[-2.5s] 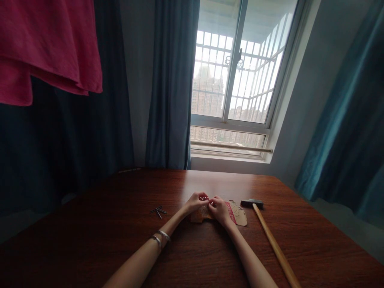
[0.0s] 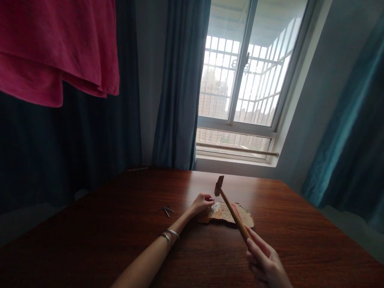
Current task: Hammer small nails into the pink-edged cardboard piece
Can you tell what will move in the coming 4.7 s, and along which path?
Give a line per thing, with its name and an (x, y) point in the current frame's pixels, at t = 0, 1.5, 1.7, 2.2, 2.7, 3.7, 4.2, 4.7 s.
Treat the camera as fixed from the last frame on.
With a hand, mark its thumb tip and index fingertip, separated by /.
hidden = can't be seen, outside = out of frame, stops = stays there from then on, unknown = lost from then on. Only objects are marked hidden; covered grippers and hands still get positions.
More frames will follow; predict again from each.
wooden-handled hammer: (233, 214) (231, 215) (231, 216) (227, 218) (245, 216) hidden hidden (279, 234)
left hand: (215, 202)/(214, 203) (214, 204)/(214, 204) (214, 204)/(213, 204) (214, 204)/(214, 204) (212, 201)/(215, 198) (204, 201)/(210, 202) stops
right hand: (248, 238)/(243, 226) (244, 240)/(239, 228) (243, 239)/(239, 228) (241, 243)/(235, 230) (256, 244)/(255, 232) unknown

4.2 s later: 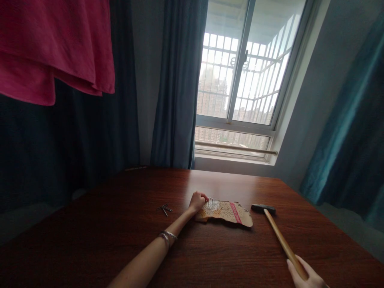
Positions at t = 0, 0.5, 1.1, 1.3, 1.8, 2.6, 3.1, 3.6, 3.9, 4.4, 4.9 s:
small metal nail: hidden hidden hidden hidden hidden (163, 206) (162, 205) (193, 204) (212, 203) (219, 201) (216, 198)
left hand: (204, 200)/(209, 201) (204, 200)/(209, 201) (204, 200)/(209, 201) (204, 200)/(209, 201) (186, 189)/(189, 189) (160, 206)/(161, 208) (163, 204)/(161, 206) unknown

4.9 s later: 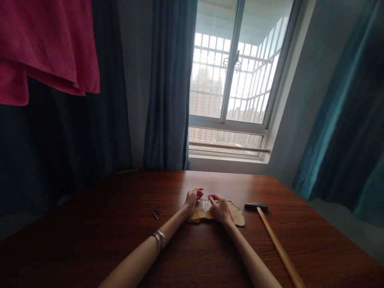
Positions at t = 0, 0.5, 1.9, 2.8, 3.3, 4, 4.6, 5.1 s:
wooden-handled hammer: (270, 230) (270, 230) (270, 230) hidden hidden (223, 212) (220, 216) (220, 212)
left hand: (200, 188)/(203, 190) (200, 190)/(203, 191) (209, 202)/(208, 201) stops
right hand: (210, 197)/(208, 197) (209, 199)/(206, 200) (214, 204)/(211, 200) unknown

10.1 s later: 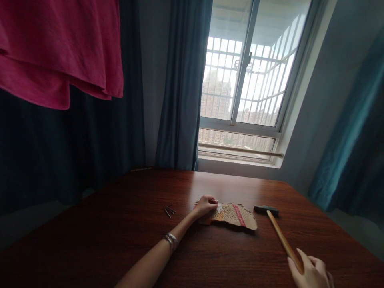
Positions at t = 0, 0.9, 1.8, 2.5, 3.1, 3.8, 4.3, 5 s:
small metal nail: hidden hidden (168, 207) (166, 206) (206, 197) (225, 203) (226, 204) (219, 203)
left hand: (217, 206)/(217, 205) (218, 206)/(218, 205) (164, 207)/(166, 204) (160, 208)/(164, 207) (205, 202)/(204, 203) (217, 199)/(217, 201) (209, 187)/(214, 191) (211, 189)/(216, 193)
right hand: (292, 255)/(295, 246) (234, 208)/(230, 210) (234, 209)/(230, 209) (234, 209)/(230, 209) (228, 206)/(223, 205) (226, 205)/(224, 207) (227, 204)/(227, 205) (222, 203)/(220, 204)

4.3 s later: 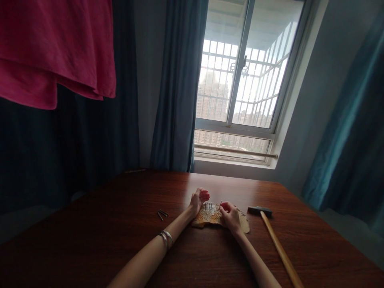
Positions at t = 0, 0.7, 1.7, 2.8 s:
left hand: (203, 188)/(207, 193) (205, 191)/(209, 194) (207, 197)/(210, 196) (214, 206)/(214, 205)

